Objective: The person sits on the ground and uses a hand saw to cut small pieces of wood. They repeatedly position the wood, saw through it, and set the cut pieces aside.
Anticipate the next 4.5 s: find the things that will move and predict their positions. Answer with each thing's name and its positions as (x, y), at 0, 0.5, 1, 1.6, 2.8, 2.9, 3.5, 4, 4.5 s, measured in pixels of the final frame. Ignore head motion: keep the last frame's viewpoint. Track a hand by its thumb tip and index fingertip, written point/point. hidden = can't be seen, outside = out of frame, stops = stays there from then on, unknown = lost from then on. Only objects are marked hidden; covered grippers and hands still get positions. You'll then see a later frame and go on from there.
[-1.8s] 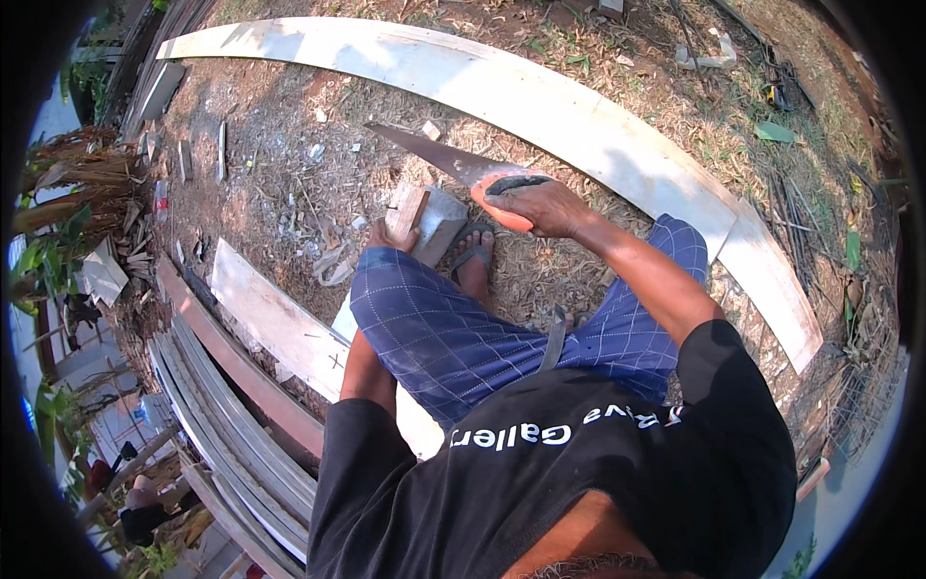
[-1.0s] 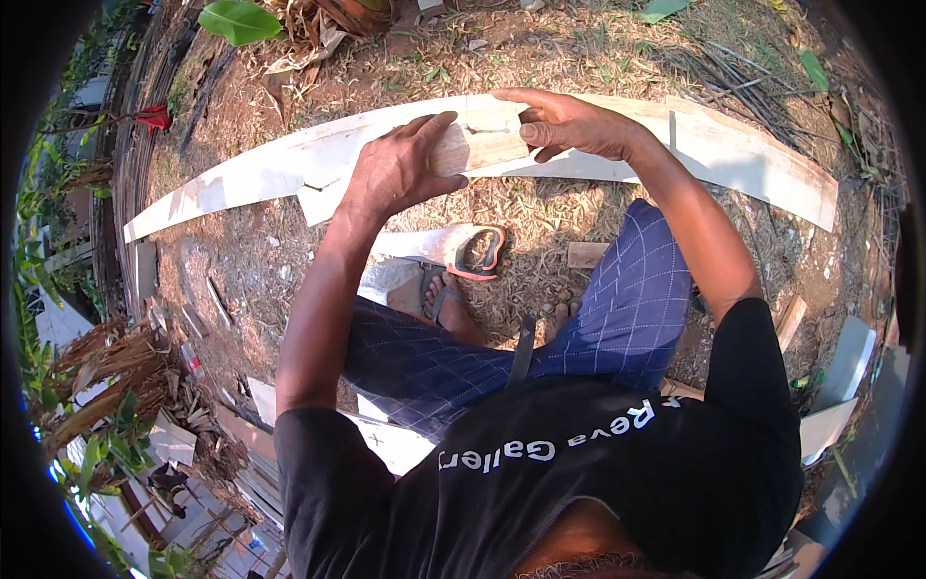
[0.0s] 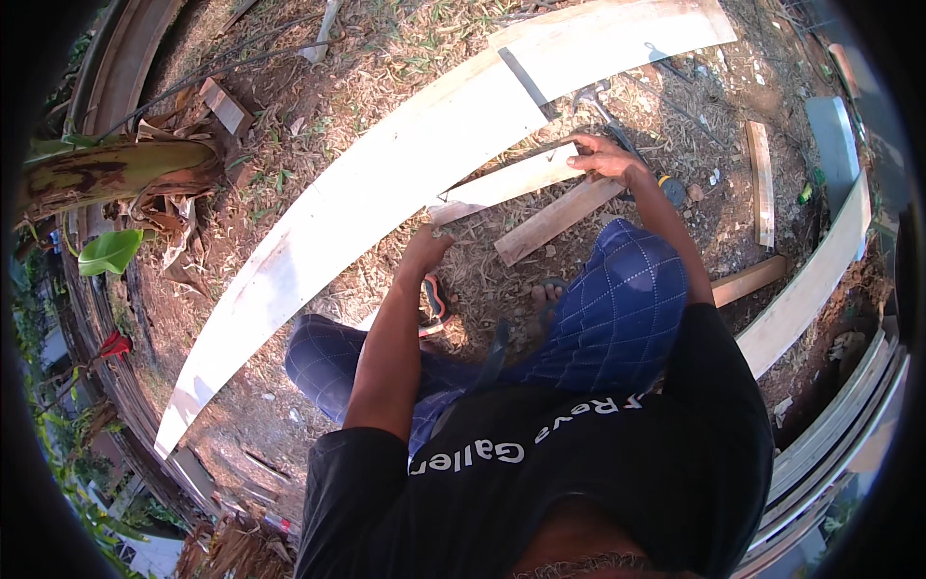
short pale wood piece with nails: (506, 182) (549, 182) (495, 187) (533, 158) (585, 167) (585, 175) (588, 168) (616, 198) (616, 198)
short tan wood piece with nails: (558, 219) (558, 219) (558, 219) (567, 201) (512, 152) (538, 165) (556, 145) (577, 164) (584, 169)
claw hammer: (611, 122) (617, 132) (621, 139) (701, 198) (698, 240) (698, 240) (698, 240) (700, 234) (704, 233)
metal nail: hidden hidden hidden hidden (554, 130) (595, 150) hidden hidden hidden
left hand: (452, 238)/(436, 231) (525, 226)/(500, 168) (498, 222)/(478, 170) (568, 211)/(574, 161) (514, 196)/(508, 138) (528, 194)/(536, 143) (562, 173)/(563, 126) (580, 187)/(580, 145) (580, 194)/(575, 157)
right hand: (565, 162)/(565, 140) (590, 148)/(577, 117) (638, 162)/(645, 140) (689, 238)/(702, 231) (600, 164)/(606, 159) (625, 175)/(633, 167) (568, 193)/(593, 183) (668, 259)/(675, 240) (692, 260)/(691, 242)

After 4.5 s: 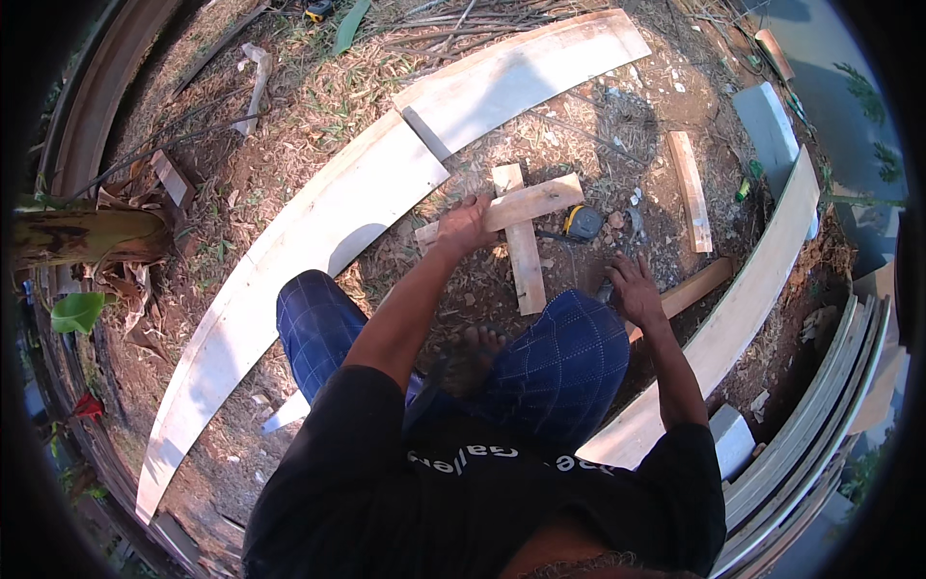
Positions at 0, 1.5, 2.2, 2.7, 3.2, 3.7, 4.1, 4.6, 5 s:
short tan wood piece with nails: (501, 213) (496, 216) (500, 222) (512, 212) (517, 204) (515, 201) (515, 201) (515, 201) (512, 194)
claw hammer: (625, 253) (489, 154) (486, 179) (517, 157) (577, 245) (600, 305) (605, 302) (609, 296) (584, 288)
left hand: (493, 238)/(485, 203) (497, 231)/(491, 201) (484, 191)/(478, 207) (503, 179)/(499, 196) (496, 177)/(487, 194) (521, 243)/(502, 243) (511, 248)/(501, 248) (437, 161)/(421, 135) (490, 227)/(479, 182)
right hand: (620, 282)/(617, 265) (443, 73)/(457, 98) (455, 112)/(465, 138) (512, 82)/(510, 116) (607, 236)/(592, 262) (620, 269)/(606, 288) (626, 268)/(610, 284) (620, 262)/(606, 276) (544, 261)/(544, 240)

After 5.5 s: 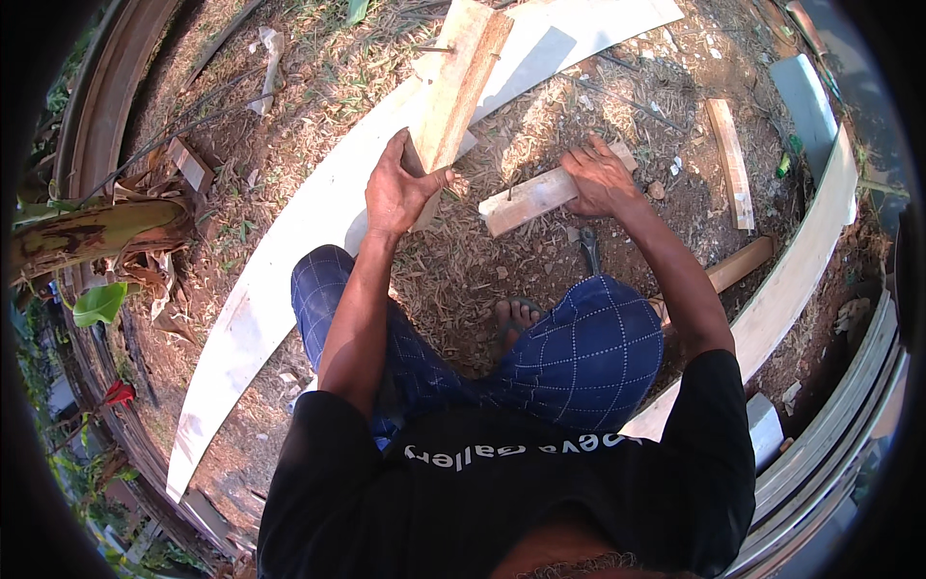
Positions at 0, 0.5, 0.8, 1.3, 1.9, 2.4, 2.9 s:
short pale wood piece with nails: (554, 190) (538, 203) stops
short tan wood piece with nails: (451, 101) (495, 151) (511, 184) (524, 163) (523, 162) (512, 174) (527, 168)
claw hammer: (590, 252) (588, 245) (586, 241) (643, 250) (561, 102) (542, 88) (522, 87)
left hand: (451, 178)/(404, 134) (470, 201)/(450, 155) (492, 209)/(489, 167) (503, 176)/(509, 145) (506, 172)/(509, 150) (502, 180)/(507, 153) (516, 100)/(509, 90)
right hand: (572, 205)/(565, 163) (530, 194)/(572, 175) (579, 249)/(602, 228) (649, 208)/(646, 210) (540, 23)/(542, 49) (509, 18)/(519, 42) (509, 10)/(508, 42)

